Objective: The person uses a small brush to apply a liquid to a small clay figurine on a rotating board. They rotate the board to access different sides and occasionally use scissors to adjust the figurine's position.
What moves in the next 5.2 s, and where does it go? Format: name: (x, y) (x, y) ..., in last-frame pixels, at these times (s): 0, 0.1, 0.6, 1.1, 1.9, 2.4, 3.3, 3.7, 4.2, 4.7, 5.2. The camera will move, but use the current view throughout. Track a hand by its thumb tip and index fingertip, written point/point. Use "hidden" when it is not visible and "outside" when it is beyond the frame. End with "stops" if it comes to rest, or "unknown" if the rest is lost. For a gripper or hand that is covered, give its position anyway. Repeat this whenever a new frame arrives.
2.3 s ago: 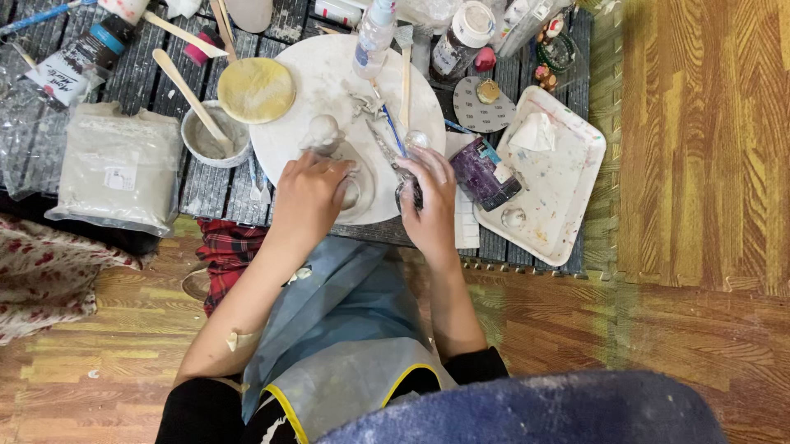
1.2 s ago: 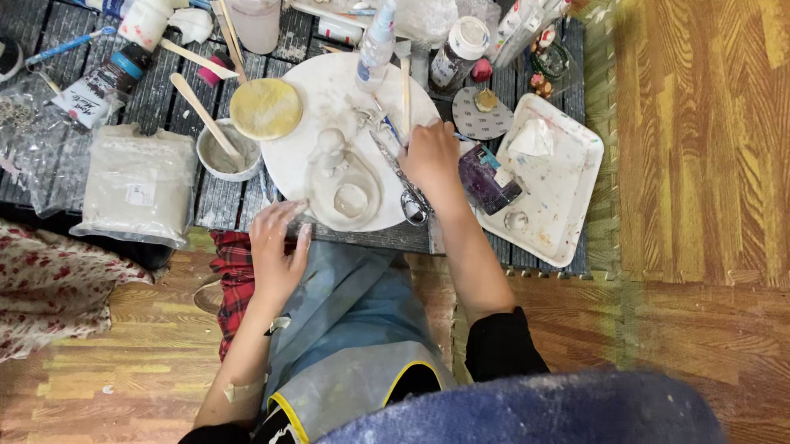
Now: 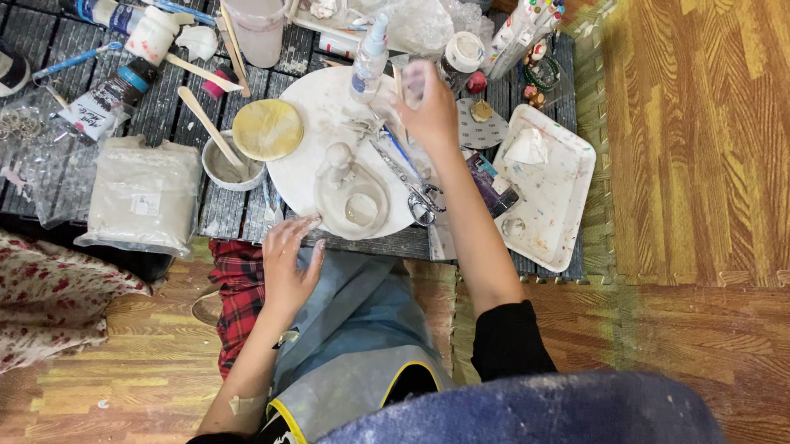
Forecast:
small clear spray bottle: (369, 58) (369, 58) (441, 110) (412, 215) (340, 249) (218, 208) (211, 208) stops
thin blue paintbrush: (399, 148) (399, 148) (399, 148) (399, 148) (399, 148) (399, 148) (445, 137) (416, 224) (385, 207) (386, 207) (388, 185)
small round metal tin: (415, 84) (415, 87) (416, 106) (418, 136) stops
metal scissors: (409, 186) (409, 186) (409, 186) (409, 186) (409, 186) (409, 186) (409, 186) (384, 196) (383, 187) stops
round yellow sponge: (267, 130) (267, 130) (287, 141) (295, 150) (269, 144) (269, 144) (269, 144) (262, 112) stops
left hand: (322, 244)/(313, 222) (323, 246)/(317, 225) (358, 256)/(350, 223) (359, 255)/(352, 224) (357, 274)/(337, 226) (248, 204)/(185, 189) (337, 249)/(318, 226) (357, 236)/(329, 187) (363, 230)/(336, 181) (368, 230)/(340, 180) (365, 231)/(327, 183)
right hand: (391, 101)/(410, 76) (376, 94)/(399, 42) (426, 138)/(454, 70) (415, 228)/(392, 191) (329, 273)/(344, 214) (440, 185)/(447, 169) (457, 156)/(465, 154) (454, 241)/(439, 226) (410, 210)/(410, 211) (407, 214)/(407, 217) (423, 172)/(408, 180)

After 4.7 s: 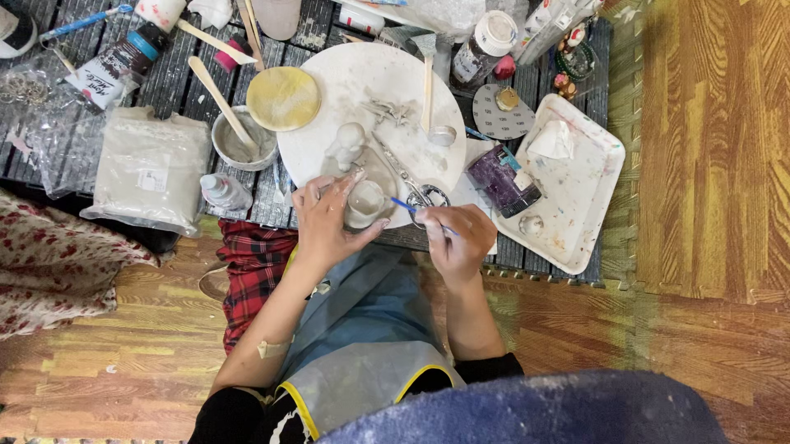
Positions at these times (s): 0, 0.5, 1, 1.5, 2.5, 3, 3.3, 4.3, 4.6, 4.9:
thin blue paintbrush: (416, 211) (417, 185) (420, 174) (422, 172) (417, 175) (391, 166) (395, 150) (442, 221) (449, 229) (437, 230)
clay figurine with cup on a base: (359, 176) (361, 179) (363, 179) (363, 177) (361, 178) (354, 183) (354, 182) (380, 172) stops
flat wooden stick: (427, 95) (427, 95) (427, 95) (427, 95) (427, 95) (427, 95) (427, 95) (423, 80) stops
left hand: (384, 224)/(360, 172) (380, 226)/(346, 174) (379, 227)/(346, 173) (378, 225)/(345, 174) (373, 224)/(341, 173) (370, 228)/(340, 179) (371, 226)/(340, 177) (382, 233)/(375, 205) stops
right hand: (427, 213)/(426, 215) (446, 170)/(429, 176) (461, 159)/(445, 164) (459, 158)/(445, 165) (450, 164)/(439, 169) (407, 133)/(398, 145) (416, 116)/(406, 128) (468, 223)/(462, 216) (479, 238)/(472, 231) (469, 240)/(460, 233)

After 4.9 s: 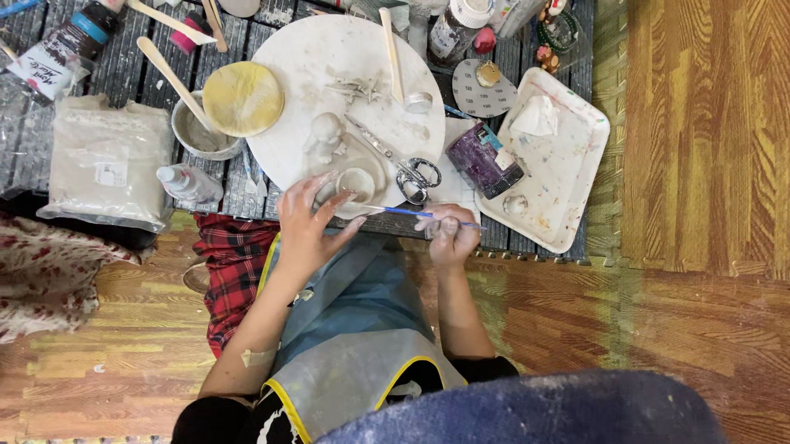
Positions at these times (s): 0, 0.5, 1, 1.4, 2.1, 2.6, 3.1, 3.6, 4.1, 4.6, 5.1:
thin blue paintbrush: (417, 215) (415, 209) (416, 212) (439, 204) (401, 247) (430, 223) (409, 224) (398, 216) (389, 209) (394, 204) (388, 199)
clay figurine with cup on a base: (342, 164) (342, 165) (341, 164) (342, 163) (340, 163) (327, 160) (301, 138) (282, 112) (278, 117) (278, 119) (281, 131)
metal scissors: (395, 160) (395, 160) (395, 160) (395, 160) (395, 160) (381, 165) (356, 170) (320, 169) (317, 174) (320, 174) (332, 177)
round yellow sponge: (242, 99) (242, 99) (242, 99) (242, 99) (242, 99) (244, 80) (264, 40) (312, 19) (308, 21) (301, 25) (279, 29)
flat wooden stick: (391, 54) (391, 54) (391, 54) (391, 54) (391, 54) (401, 69) (416, 95) (420, 135) (416, 137) (416, 134) (415, 118)
left hand: (360, 221)/(348, 192) (358, 222)/(348, 193) (360, 221)/(348, 192) (360, 220)/(347, 193) (360, 220)/(347, 194) (352, 213)/(338, 197) (305, 199)/(303, 188) (287, 171)/(275, 147) (284, 154)/(272, 148) (288, 170)/(270, 156) (289, 184)/(281, 170)
right hand: (451, 223)/(443, 215) (442, 203)/(437, 203) (447, 213)/(442, 208) (465, 211)/(463, 212) (414, 270)/(426, 265) (464, 222)/(454, 228) (441, 220)/(435, 225) (429, 202)/(418, 210) (420, 200)/(411, 203) (426, 202)/(415, 205) (412, 196)/(408, 195)

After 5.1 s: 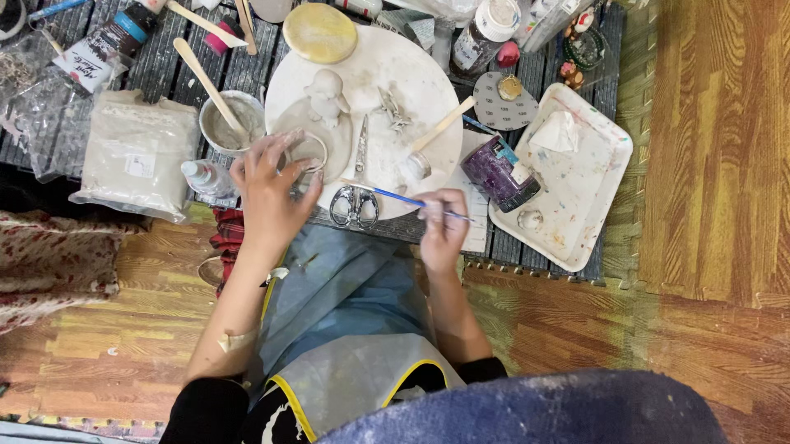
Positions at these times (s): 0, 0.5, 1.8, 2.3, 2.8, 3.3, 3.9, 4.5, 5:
thin blue paintbrush: (410, 201) (390, 158) (267, 95) (409, 167) (390, 154) (398, 147) (404, 175) (395, 216) (465, 234)
clay figurine with cup on a base: (314, 127) (313, 130) (315, 156) (313, 136) (314, 134) (315, 135) (321, 134) (329, 146) (330, 142)
small round metal tin: (415, 168) (415, 168) (415, 168) (415, 168) (415, 168) (415, 168) (415, 168) (415, 168) (450, 218)
metal scissors: (359, 174) (362, 180) (362, 180) (362, 180) (362, 180) (362, 180) (362, 180) (382, 172) (383, 171)
round yellow sponge: (320, 32) (317, 36) (317, 36) (317, 36) (317, 36) (317, 36) (314, 36) (287, 51) (292, 46)
flat wooden stick: (442, 125) (450, 118) (450, 118) (450, 118) (450, 118) (450, 118) (446, 116) (435, 96) (439, 97)
left hand: (317, 179)/(310, 165) (317, 182)/(311, 165) (330, 199)/(309, 171) (332, 189)/(321, 165) (330, 188)/(318, 167) (329, 187)/(315, 167) (330, 193)/(315, 172) (340, 205)/(315, 175) (339, 203)/(316, 174)
right hand: (433, 199)/(429, 199) (414, 144)/(407, 149) (273, 92)/(280, 84) (436, 158)/(430, 156) (417, 143)/(412, 143) (425, 141)/(418, 139) (425, 181)/(426, 174) (405, 224)/(408, 217) (441, 259)/(447, 248)

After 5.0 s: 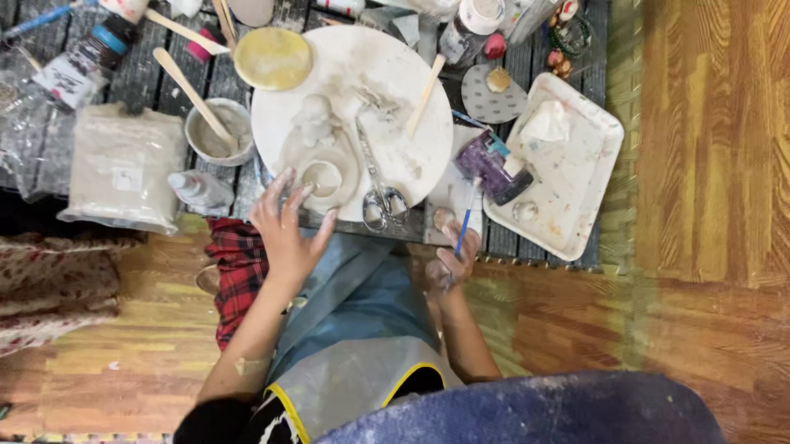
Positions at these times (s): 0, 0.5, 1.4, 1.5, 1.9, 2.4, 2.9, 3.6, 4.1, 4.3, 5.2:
thin blue paintbrush: (463, 232) (458, 201) (412, 249) (421, 249) (411, 258) (389, 236) (399, 230) (422, 183) stops
clay figurine with cup on a base: (317, 153) (315, 154) (335, 165) (337, 165) (348, 171) (348, 171) (348, 171) (327, 170) stops
metal scissors: (374, 176) (369, 178) (391, 169) (392, 169) (398, 162) (401, 161) (401, 163) (376, 175) stops
round yellow sponge: (272, 58) (272, 60) (257, 86) (257, 86) (249, 103) (247, 119) (248, 117) (249, 90) stops
flat wooden stick: (425, 96) (422, 100) (410, 75) (410, 74) (397, 64) (386, 60) (386, 62) (403, 84) stops
left hand: (332, 212)/(307, 185) (333, 215)/(315, 192) (346, 227)/(322, 191) (346, 231)/(322, 195) (347, 241)/(337, 215) (346, 239)/(334, 217) (347, 240)/(335, 217) (346, 222)/(318, 178) (380, 228)/(349, 184) (369, 241)/(349, 211) (372, 229)/(340, 189)
right hand: (440, 259)/(446, 247) (434, 222)/(442, 229) (433, 262)/(419, 254) (441, 263)/(427, 255) (428, 279)/(421, 266) (404, 248)/(401, 245) (425, 242)/(416, 240) (452, 215)/(438, 200) (448, 213)/(433, 199) (449, 213)/(434, 198) (442, 212)/(430, 199)

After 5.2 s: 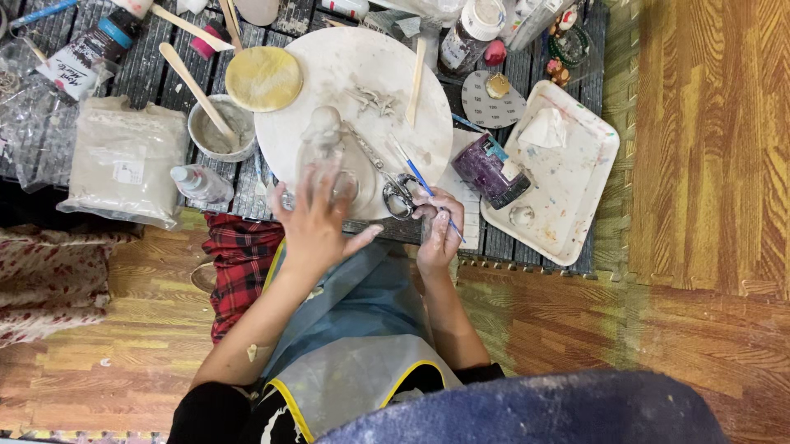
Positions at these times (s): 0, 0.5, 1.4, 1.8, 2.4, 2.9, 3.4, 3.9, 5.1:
thin blue paintbrush: (426, 186) (426, 186) (426, 188) (424, 188) (422, 186) (421, 187) (417, 190) (417, 189) (390, 215)
left hand: (376, 228)/(346, 186) (364, 221)/(348, 179) (341, 230)/(344, 200) (333, 227)/(318, 193) (343, 251)/(332, 208) (339, 244)/(327, 195) (329, 238)/(315, 193) (330, 239)/(317, 203) (334, 243)/(318, 213)
right hand: (446, 213)/(434, 200) (446, 214)/(435, 199) (445, 212)/(434, 201) (443, 213)/(432, 203) (441, 214)/(431, 204) (440, 214)/(431, 202) (434, 215)/(427, 204) (433, 216)/(427, 204) (395, 228)/(393, 219)

